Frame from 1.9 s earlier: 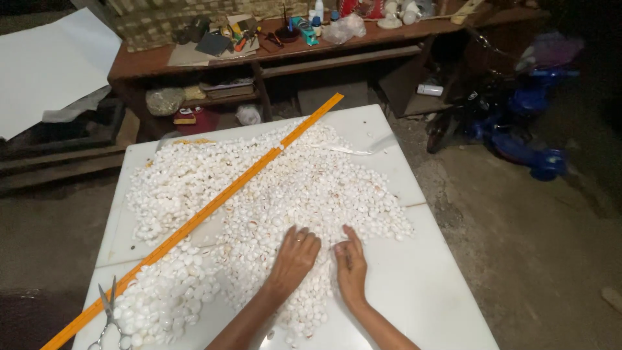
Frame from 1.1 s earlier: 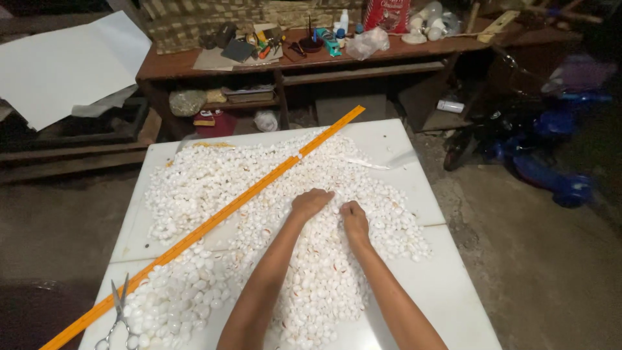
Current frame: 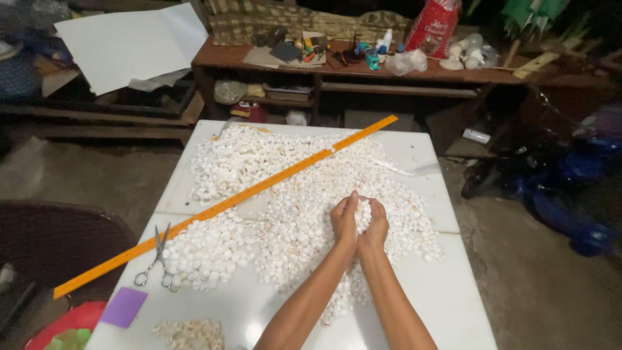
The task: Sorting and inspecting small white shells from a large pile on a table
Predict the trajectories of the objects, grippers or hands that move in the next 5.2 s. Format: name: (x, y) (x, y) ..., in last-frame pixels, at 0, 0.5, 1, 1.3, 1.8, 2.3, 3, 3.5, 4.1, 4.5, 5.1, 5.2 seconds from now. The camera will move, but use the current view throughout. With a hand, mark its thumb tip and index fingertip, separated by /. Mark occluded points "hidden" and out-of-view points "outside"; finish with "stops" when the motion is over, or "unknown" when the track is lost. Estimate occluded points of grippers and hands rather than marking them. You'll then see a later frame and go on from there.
handful of white shells: (363, 215) (359, 305) (349, 274) hidden hidden hidden hidden hidden hidden hidden hidden hidden
small white shell: hidden hidden hidden hidden hidden hidden (335, 262) (341, 299) (336, 303) (334, 297) hidden hidden
left hand: (357, 192)/(365, 197) (348, 284)/(358, 283) (343, 256)/(350, 256) (347, 274)/(354, 271) (321, 253)/(325, 244) (335, 234)/(333, 235) (332, 260)/(336, 255) (341, 296)/(343, 293) (333, 298)/(339, 301) (331, 292)/(335, 295) (341, 306)/(349, 291) (359, 333)/(370, 317)
right hand: (374, 204)/(369, 203) (374, 294)/(369, 293) (358, 261)/(353, 262) (357, 275)/(351, 274) (356, 278)/(349, 276) (392, 261)/(385, 260) (480, 277)/(476, 275) outside (349, 341)/outside (349, 347)/outside (365, 334)/(361, 336) (365, 321)/(362, 320)

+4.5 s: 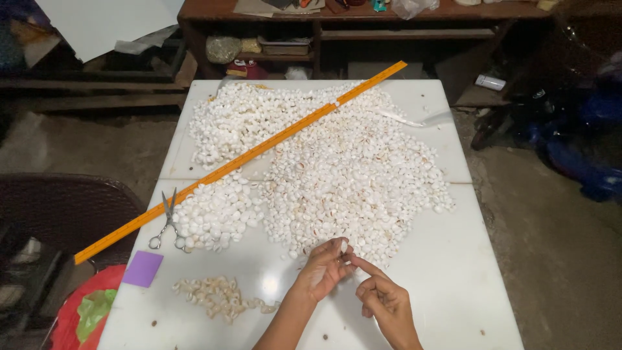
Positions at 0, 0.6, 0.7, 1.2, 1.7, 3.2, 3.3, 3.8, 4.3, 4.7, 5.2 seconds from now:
small white shell: hidden hidden hidden hidden hidden (345, 257) (345, 257) (345, 262) (344, 290) (370, 311) hidden
left hand: (341, 243)/(345, 245) (351, 254)/(359, 241) (370, 278)/(380, 263) (366, 283)/(369, 281) (366, 293)/(369, 293) (342, 250)/(347, 253) (343, 251)/(347, 253) (344, 258)/(347, 258) (343, 283)/(342, 282) (337, 263)/(341, 263) (351, 251)/(347, 250)
right hand: (360, 291)/(360, 302) (375, 279)/(371, 280) (376, 267)/(372, 266) (386, 259)/(380, 257) (417, 239)/(412, 241) (356, 281)/(351, 288) (357, 279)/(350, 285) (351, 273)/(346, 272) (348, 278)/(344, 287) (361, 292)/(361, 299) (379, 272)/(377, 280)

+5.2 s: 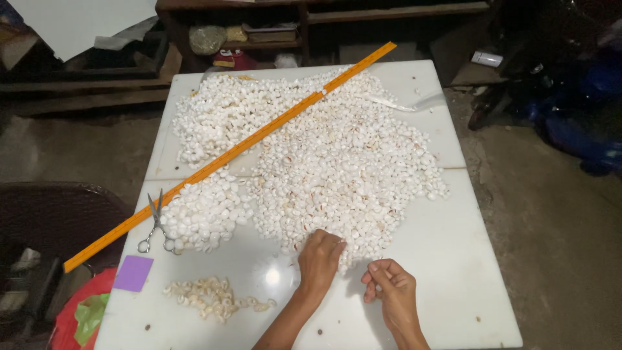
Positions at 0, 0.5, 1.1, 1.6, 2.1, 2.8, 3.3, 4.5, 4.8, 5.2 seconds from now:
left hand: (342, 244)/(339, 244) (329, 234)/(333, 238) (336, 238)/(335, 244) (341, 242)/(342, 244) (370, 258)/(367, 261) (348, 195)/(360, 189) (366, 198)/(355, 173) (327, 202)/(332, 194) (340, 226)/(337, 219) (336, 222)/(340, 223)
right hand: (370, 266)/(369, 273) (349, 263)/(348, 272) (347, 261)/(344, 268) (348, 260)/(345, 264) (369, 264)/(362, 268) (386, 260)/(385, 269) (374, 252)/(370, 255) (366, 244)/(365, 249) (356, 241)/(355, 246) (354, 243)/(350, 250)

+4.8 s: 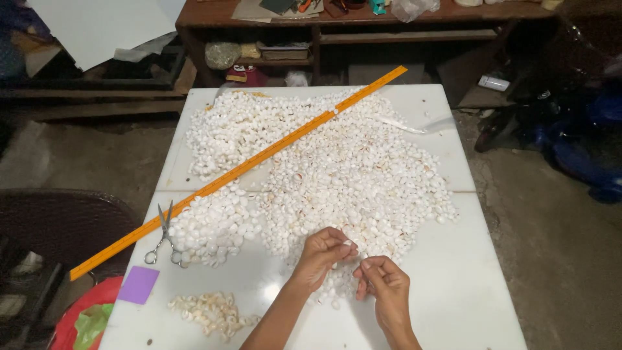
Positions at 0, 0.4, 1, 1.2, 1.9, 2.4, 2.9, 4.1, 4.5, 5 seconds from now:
small white shell: hidden hidden hidden hidden hidden (348, 242) (348, 245) (349, 260) (347, 262) hidden
left hand: (349, 247)/(346, 240) (344, 243)/(348, 243) (344, 245)/(347, 250) (344, 246)/(344, 255) (334, 222)/(333, 219) (349, 246)/(349, 236) (345, 248)/(351, 242) (350, 262)/(348, 258) (347, 263)/(348, 251) (330, 247)/(329, 248)
right hand: (364, 263)/(363, 269) (362, 265)/(359, 273) (361, 267)/(356, 276) (358, 268)/(354, 276) (368, 264)/(364, 265) (366, 262)/(364, 268) (362, 264)/(358, 271) (354, 264)/(351, 268) (352, 268)/(350, 272) (337, 257)/(337, 262)

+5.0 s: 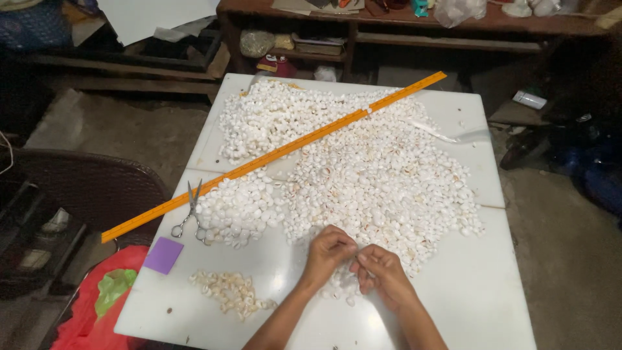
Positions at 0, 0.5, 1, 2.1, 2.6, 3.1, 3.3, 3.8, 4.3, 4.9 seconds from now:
left hand: (354, 245)/(353, 246) (330, 189)/(328, 196) (362, 209)/(357, 206) (346, 165)/(353, 164) (325, 140)/(329, 141) (327, 154)/(333, 157) (342, 173)/(346, 178) (347, 209)/(350, 201) (360, 230)/(364, 224) (284, 182)/(296, 179)
right hand: (359, 256)/(359, 261) (371, 225)/(369, 228) (382, 215)/(380, 219) (396, 205)/(394, 206) (404, 204)/(401, 207) (408, 205)/(405, 208) (398, 209)/(398, 212) (368, 227)/(366, 231) (375, 226)/(372, 230) (382, 226)/(379, 229)

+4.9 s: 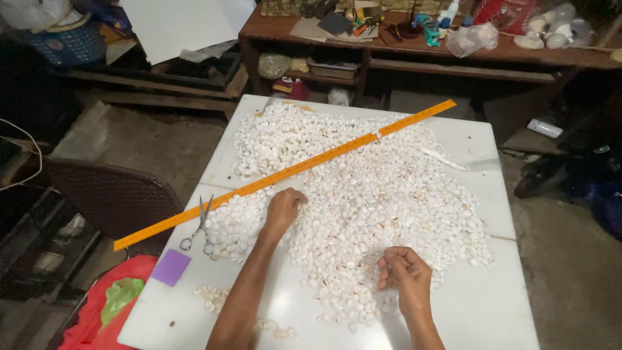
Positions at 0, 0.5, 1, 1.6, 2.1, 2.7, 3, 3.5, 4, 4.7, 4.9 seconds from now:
left hand: (293, 202)/(305, 200) (324, 211)/(327, 206) (359, 230)/(365, 226) (364, 231)/(371, 225) (351, 235)/(344, 209) (366, 245)/(348, 215) (378, 209)/(368, 190) (403, 221)/(408, 204) (312, 244)/(315, 248) (322, 248)/(318, 249) (342, 255)/(346, 245)
right hand: (389, 253)/(385, 256) (385, 256)/(383, 259) (377, 253)/(377, 259) (382, 249)/(378, 255) (400, 257)/(396, 256) (421, 264)/(418, 267) (420, 263)/(418, 266) (421, 255)/(419, 258) (417, 259)/(417, 263) (416, 266)/(415, 267) (380, 275)/(378, 278)

